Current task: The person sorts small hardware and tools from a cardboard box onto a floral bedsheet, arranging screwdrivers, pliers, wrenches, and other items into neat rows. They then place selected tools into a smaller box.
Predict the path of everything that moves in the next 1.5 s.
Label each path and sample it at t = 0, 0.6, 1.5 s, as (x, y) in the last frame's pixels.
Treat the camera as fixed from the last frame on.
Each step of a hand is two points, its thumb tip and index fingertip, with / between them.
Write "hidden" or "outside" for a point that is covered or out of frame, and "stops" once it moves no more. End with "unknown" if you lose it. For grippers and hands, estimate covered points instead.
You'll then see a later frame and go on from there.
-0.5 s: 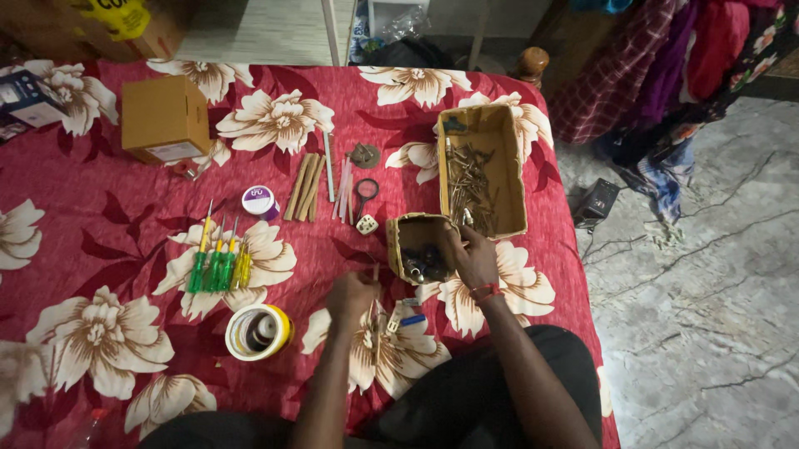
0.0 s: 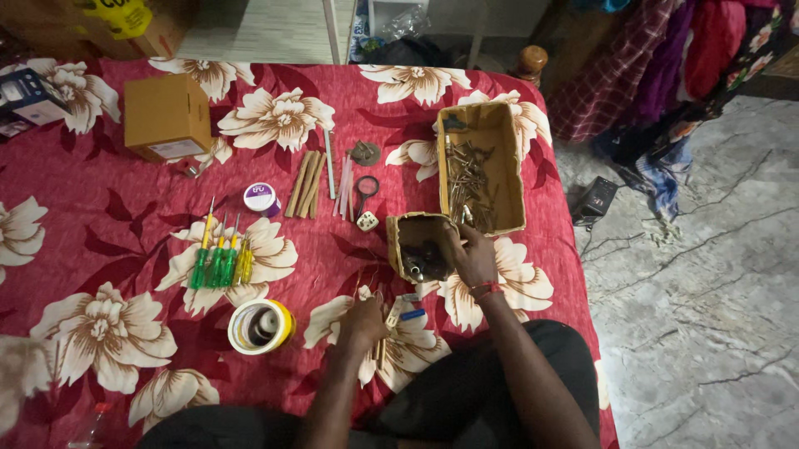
thin pink stick: (378, 298) (356, 285) (341, 183)
left hand: (382, 324)/(377, 312) (358, 298)/(349, 288) (338, 209)/(330, 204)

